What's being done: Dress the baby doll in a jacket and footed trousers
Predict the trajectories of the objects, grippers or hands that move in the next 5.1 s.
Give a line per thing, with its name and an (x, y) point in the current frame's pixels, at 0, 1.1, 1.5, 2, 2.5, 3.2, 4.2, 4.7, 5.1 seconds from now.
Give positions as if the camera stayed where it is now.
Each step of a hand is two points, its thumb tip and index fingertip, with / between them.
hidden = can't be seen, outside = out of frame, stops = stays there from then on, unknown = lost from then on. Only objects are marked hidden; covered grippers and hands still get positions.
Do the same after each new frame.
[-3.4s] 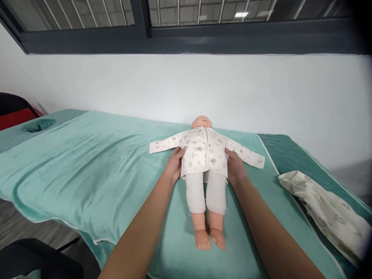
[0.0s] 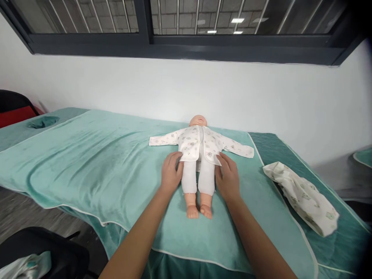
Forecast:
white patterned baby jacket: (199, 144) (210, 140) (213, 141) (184, 137) stops
white patterned baby trousers: (302, 195) (302, 195) (302, 195) (279, 178) (230, 180) hidden (205, 241) (195, 215) (195, 214)
left hand: (181, 161)/(184, 155) (183, 149)/(180, 143) (175, 151)/(173, 143) (222, 188)/(224, 168) (189, 175)/(188, 178) unknown
right hand: (218, 166)/(216, 156) (227, 159)/(233, 155) (271, 191)/(274, 178) (297, 175)/(276, 170) (291, 153)/(263, 138) (275, 265)/(239, 177) (213, 221)/(206, 194) (216, 172)/(203, 170) (222, 135)/(210, 139)

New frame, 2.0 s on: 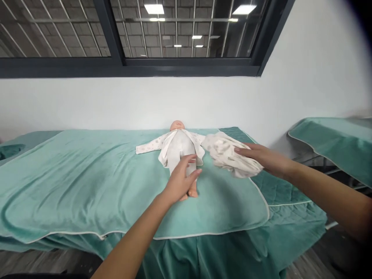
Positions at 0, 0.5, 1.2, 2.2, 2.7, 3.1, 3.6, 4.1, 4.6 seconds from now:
white patterned baby trousers: (230, 154) (193, 157) (148, 172) (180, 185) (177, 181) (178, 184) (178, 176) (178, 175) (182, 182)
left hand: (198, 170)/(197, 156) (170, 160)/(171, 164) (167, 118)/(165, 109) (178, 137)/(180, 142) (181, 145)/(185, 144) (187, 170)/(192, 161) (177, 160)/(185, 155) (171, 143)/(180, 142) (189, 167)/(194, 163)
right hand: (236, 149)/(229, 150) (215, 134)/(205, 130) (202, 174)/(192, 150) (179, 167)/(180, 165) (182, 151)/(179, 155) (186, 132)/(181, 136) (184, 140)/(177, 142) (178, 160)/(172, 160) (190, 150)/(185, 147)

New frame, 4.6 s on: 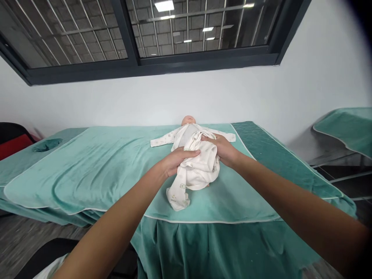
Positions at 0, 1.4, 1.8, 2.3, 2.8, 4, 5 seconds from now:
white patterned baby trousers: (195, 167) (194, 169) (193, 161) (192, 159) (190, 159) (191, 159) (194, 157)
left hand: (202, 153)/(206, 150) (198, 154)/(198, 149) (193, 147)/(196, 142) (195, 146)/(194, 143) (191, 147)/(192, 142) (194, 155)/(193, 149) (191, 149)/(190, 146)
right hand: (202, 138)/(198, 137) (208, 155)/(206, 152) (209, 146)/(208, 145) (205, 143)/(202, 140) (193, 139)/(199, 142) (194, 141)/(197, 142) (190, 144)/(189, 145)

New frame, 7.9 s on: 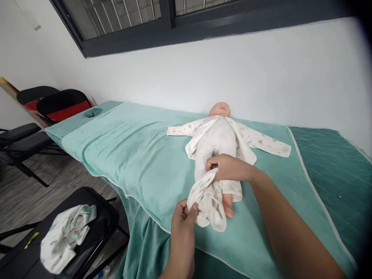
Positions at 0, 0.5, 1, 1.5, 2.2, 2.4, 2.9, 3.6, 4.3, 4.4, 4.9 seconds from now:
white patterned baby jacket: (200, 130) (200, 130) (200, 130) (200, 130) (200, 130) (200, 130) (200, 130) (191, 131) (187, 135) (187, 136) (188, 130)
white patterned baby trousers: (211, 197) (213, 196) (215, 191) (210, 183) (211, 173) (211, 173) (210, 171) stops
left hand: (197, 201)/(197, 204) (201, 199)/(205, 197) (199, 193)/(199, 186) (190, 172)/(190, 170) (191, 156)/(195, 151) (192, 157)/(194, 152) (187, 133)/(189, 133) (181, 124)/(182, 128) (171, 140)/(170, 140) (171, 142)/(171, 139) (192, 155)/(194, 152)
right hand: (213, 180)/(212, 177) (209, 176)/(212, 175) (210, 175)/(213, 177) (210, 175)/(213, 172) (209, 157)/(206, 159) (208, 158)/(206, 159) (229, 140)/(226, 145) (236, 138)/(241, 144) (272, 164)/(281, 162) (273, 166)/(279, 162) (238, 166)/(232, 161)

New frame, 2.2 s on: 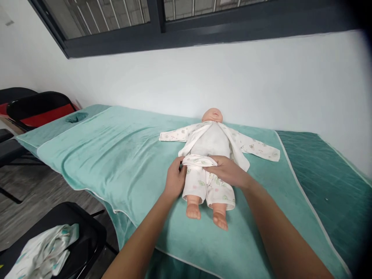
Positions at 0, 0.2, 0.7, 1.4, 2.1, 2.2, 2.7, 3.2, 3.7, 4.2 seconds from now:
white patterned baby jacket: (193, 136) (193, 136) (193, 136) (185, 139) (181, 142) (181, 143) (182, 137) stops
left hand: (185, 165)/(190, 160) (186, 167)/(188, 161) (180, 140)/(182, 140) (174, 132)/(175, 135) (164, 148)/(163, 147) (164, 149)/(164, 147) (186, 163)/(188, 160) (185, 158)/(188, 157) (187, 168)/(186, 166) (188, 152)/(185, 154)
right hand: (204, 167)/(201, 169) (203, 168)/(201, 169) (224, 149)/(220, 153) (230, 145)/(235, 150) (266, 170)/(274, 167) (266, 173)/(272, 168) (233, 173)/(227, 169) (234, 169)/(231, 170) (224, 175)/(227, 171) (224, 173)/(229, 174)

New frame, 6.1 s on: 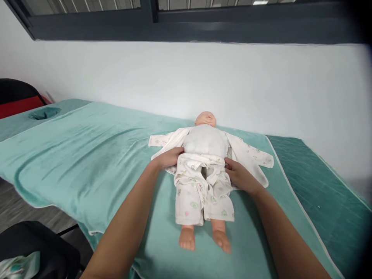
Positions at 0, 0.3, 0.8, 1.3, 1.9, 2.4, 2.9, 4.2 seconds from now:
left hand: (186, 160)/(188, 156) (189, 157)/(195, 154) (190, 155)/(193, 152) (183, 149)/(183, 145) (193, 157)/(188, 157) (193, 137)/(189, 141) (186, 135)/(183, 138) (188, 152)/(194, 146)
right hand: (218, 168)/(222, 171) (219, 165)/(217, 165) (227, 163)/(220, 157) (228, 159)/(228, 158) (217, 164)/(222, 163) (218, 142)/(222, 147) (222, 145)/(225, 150) (220, 156)/(218, 148)

